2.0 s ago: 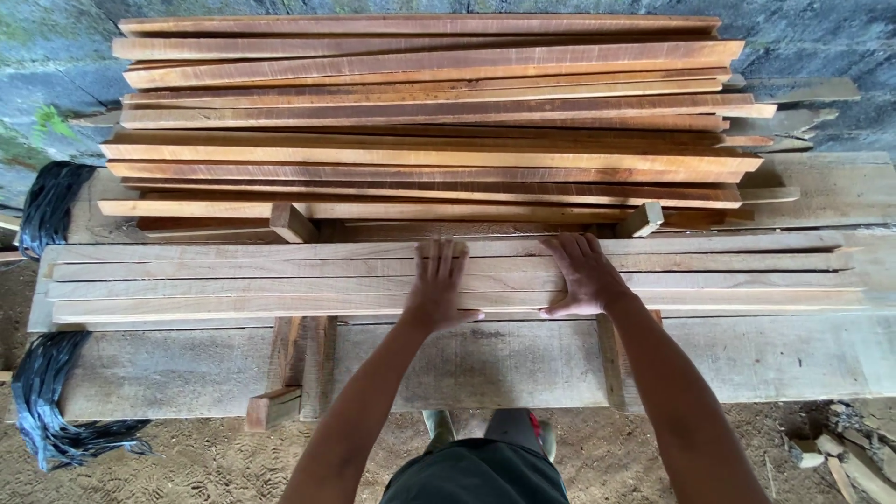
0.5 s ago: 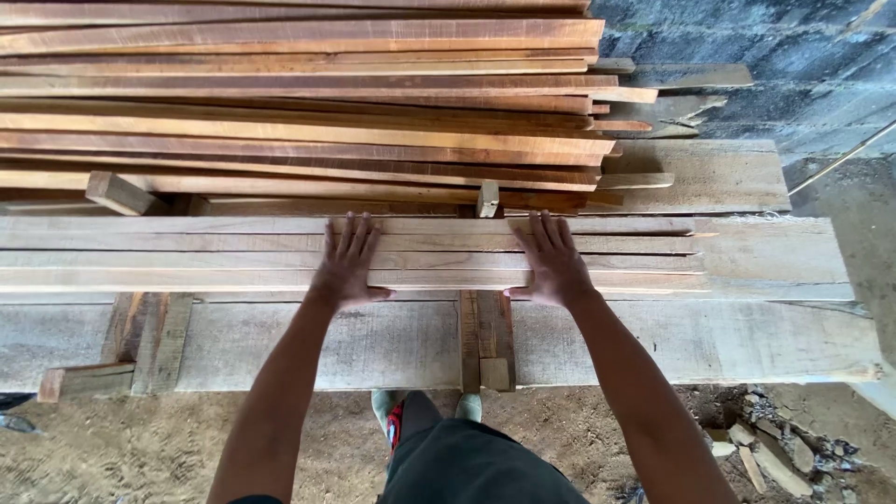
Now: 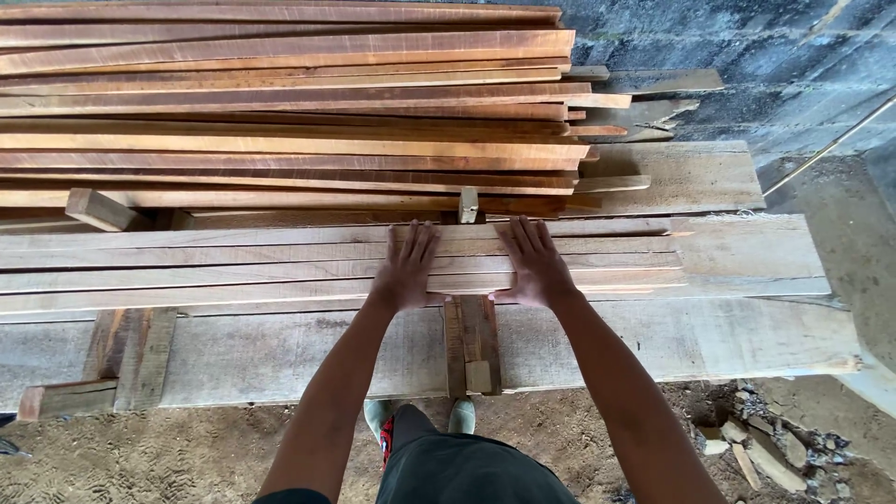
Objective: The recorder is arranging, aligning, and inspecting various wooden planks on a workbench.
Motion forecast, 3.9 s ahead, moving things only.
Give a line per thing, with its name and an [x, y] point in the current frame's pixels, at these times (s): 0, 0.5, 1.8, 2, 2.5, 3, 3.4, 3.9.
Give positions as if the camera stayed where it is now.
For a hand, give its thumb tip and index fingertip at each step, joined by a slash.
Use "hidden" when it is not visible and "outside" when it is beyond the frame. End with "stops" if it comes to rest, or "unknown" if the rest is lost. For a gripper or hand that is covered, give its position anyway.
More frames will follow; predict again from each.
left hand: [446, 301]/[439, 234] [446, 296]/[442, 231] [412, 301]/[427, 239] [333, 303]/[337, 241] [244, 301]/[230, 236] [220, 304]/[196, 235] stops
right hand: [499, 299]/[498, 231] [510, 289]/[516, 231] [449, 296]/[457, 230] [455, 297]/[465, 229] [357, 300]/[364, 227] [350, 305]/[347, 236] [352, 303]/[349, 236] [341, 302]/[344, 228]

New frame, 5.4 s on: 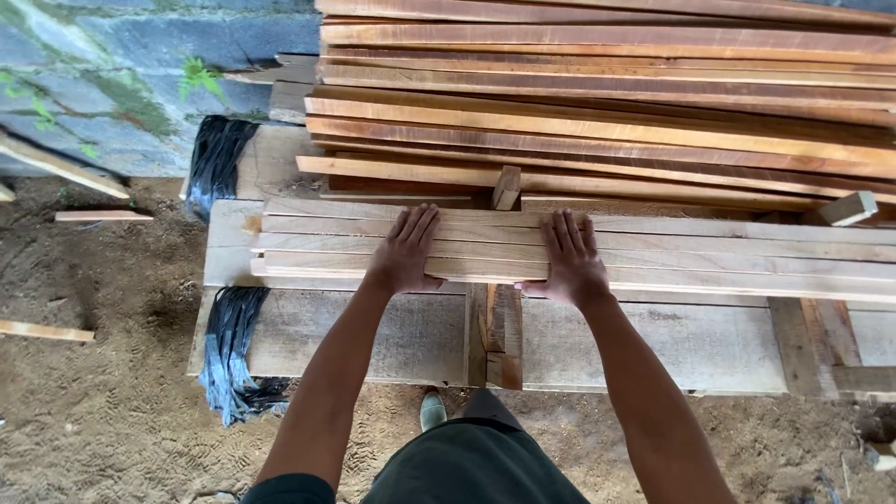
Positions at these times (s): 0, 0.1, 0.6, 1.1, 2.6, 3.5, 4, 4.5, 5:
long pale wooden plank: [637, 277] [637, 277] [637, 277] [637, 277] [602, 273] [599, 276] stops
left hand: [435, 284]/[439, 216] [434, 284]/[439, 216] [437, 284]/[437, 216] [416, 286]/[427, 220] [299, 288]/[271, 257] [291, 274]/[270, 255] [281, 272]/[263, 252] [277, 269]/[258, 248] [273, 268]/[251, 245]
right hand: [523, 287]/[541, 220] [523, 289]/[541, 220] [520, 284]/[538, 217] [516, 289]/[536, 217] [504, 278]/[512, 259] [498, 277]/[505, 263] [491, 276]/[496, 262] [489, 277]/[492, 261] [486, 275]/[488, 260]

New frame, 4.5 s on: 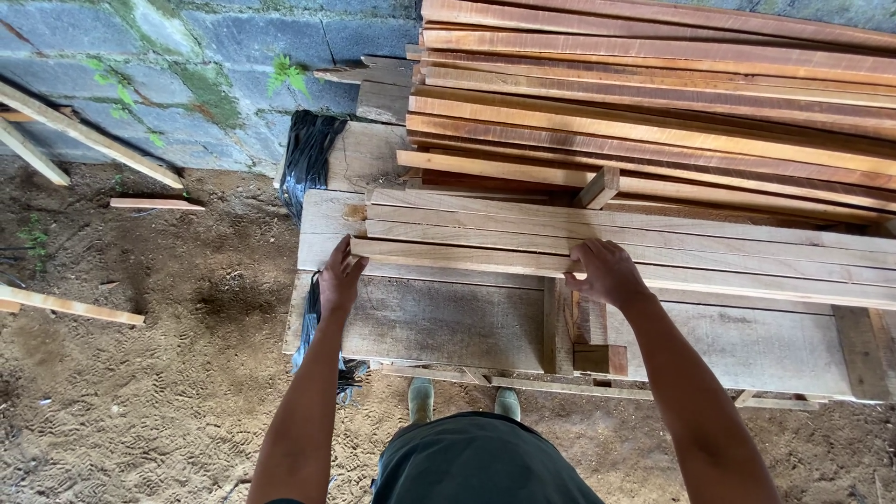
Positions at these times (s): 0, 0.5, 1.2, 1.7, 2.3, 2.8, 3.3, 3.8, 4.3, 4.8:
left hand: [368, 258]/[348, 238] [367, 256]/[345, 234] [346, 253]/[350, 232] [342, 239]/[352, 229] [331, 236]/[349, 222] [338, 239]/[352, 229] [356, 231]/[358, 236] [347, 227]/[354, 229] stops
right hand: [572, 274]/[577, 258] [566, 272]/[570, 257] [577, 258]/[580, 242] [583, 256]/[588, 243] [579, 258]/[582, 242] [570, 263]/[581, 247] [562, 259]/[576, 239] [562, 264]/[572, 242] stops

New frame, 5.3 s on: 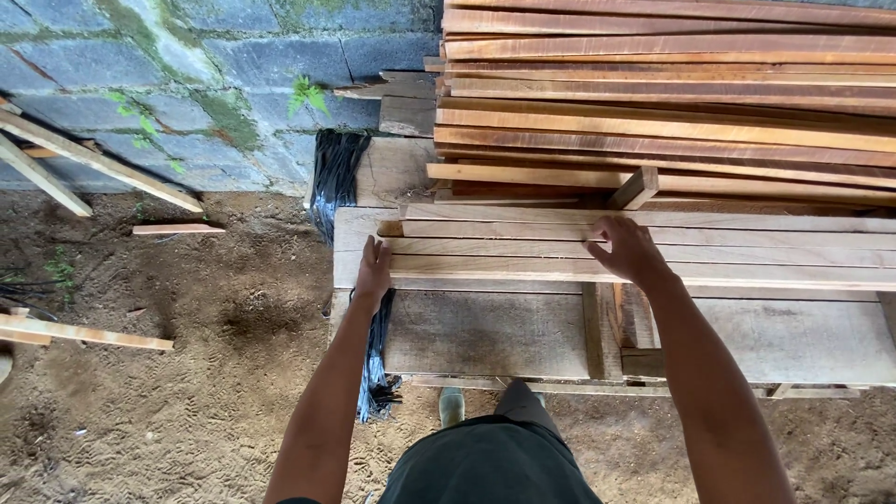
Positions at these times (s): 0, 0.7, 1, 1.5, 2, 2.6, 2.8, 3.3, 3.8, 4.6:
long pale wooden plank: [693, 237] [707, 235] [712, 235] [713, 238] [709, 235] [705, 235] [703, 235] [711, 237] [707, 235] [699, 234]
left hand: [388, 241]/[372, 237] [381, 230]/[377, 229] [373, 235]/[376, 227] [378, 239]/[374, 228] [381, 242]/[374, 227] [397, 229]/[379, 227] [402, 229]/[381, 230] [405, 223]/[394, 233] [417, 227]/[400, 231] [385, 226]/[370, 228]
right hand: [589, 247]/[597, 233] [586, 247]/[588, 229] [582, 244]/[585, 227] [575, 251]/[581, 233] [575, 250]/[580, 232] stops

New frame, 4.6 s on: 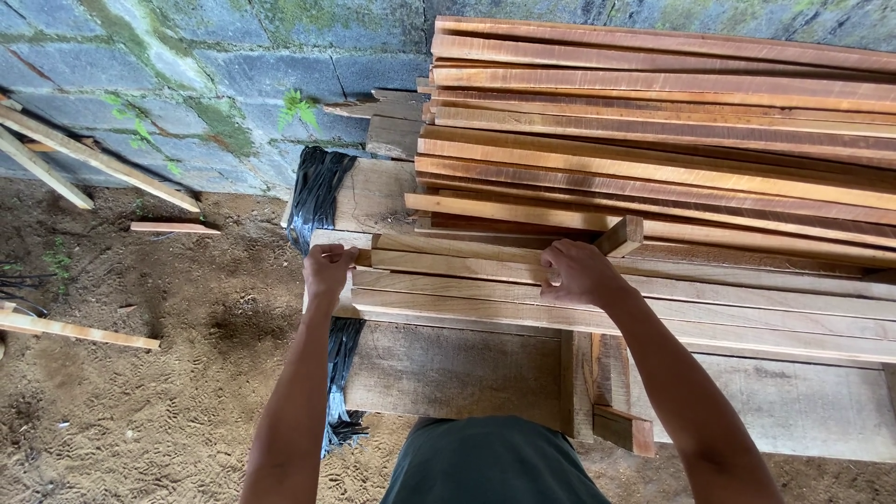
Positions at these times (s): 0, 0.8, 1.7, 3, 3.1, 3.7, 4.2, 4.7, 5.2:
left hand: [354, 250]/[339, 250] [352, 251]/[339, 252] [352, 256]/[346, 256] [359, 261]/[368, 243] [359, 262]/[367, 244] [371, 259]/[362, 258] [379, 272]/[373, 263] [356, 258]/[356, 259] [342, 259]/[369, 258]

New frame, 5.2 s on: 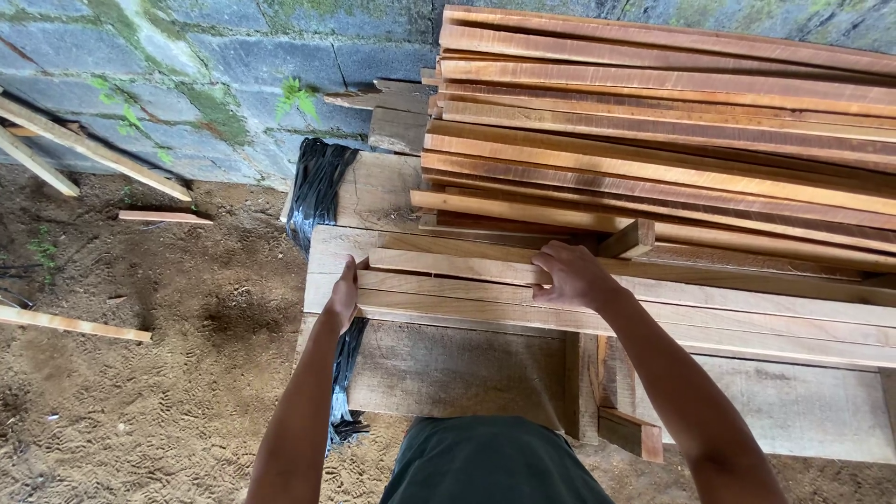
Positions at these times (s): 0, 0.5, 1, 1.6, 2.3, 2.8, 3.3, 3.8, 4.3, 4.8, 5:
left hand: [344, 257]/[371, 256] [365, 263]/[369, 259] [353, 257]/[364, 248] [358, 264]/[365, 253] [366, 264]/[369, 257] [357, 266]/[368, 255] [360, 247]/[372, 241] [373, 241]/[381, 241] [369, 225]/[383, 227] [386, 248]/[383, 248] [390, 246]/[385, 249]
right hand: [538, 288]/[541, 268] [532, 287]/[535, 266] [530, 285]/[532, 264] [529, 287]/[527, 267] [529, 288]/[527, 276] [529, 287]/[527, 279] [538, 276]/[540, 249] [534, 271]/[546, 265] [525, 272]/[530, 254] stops

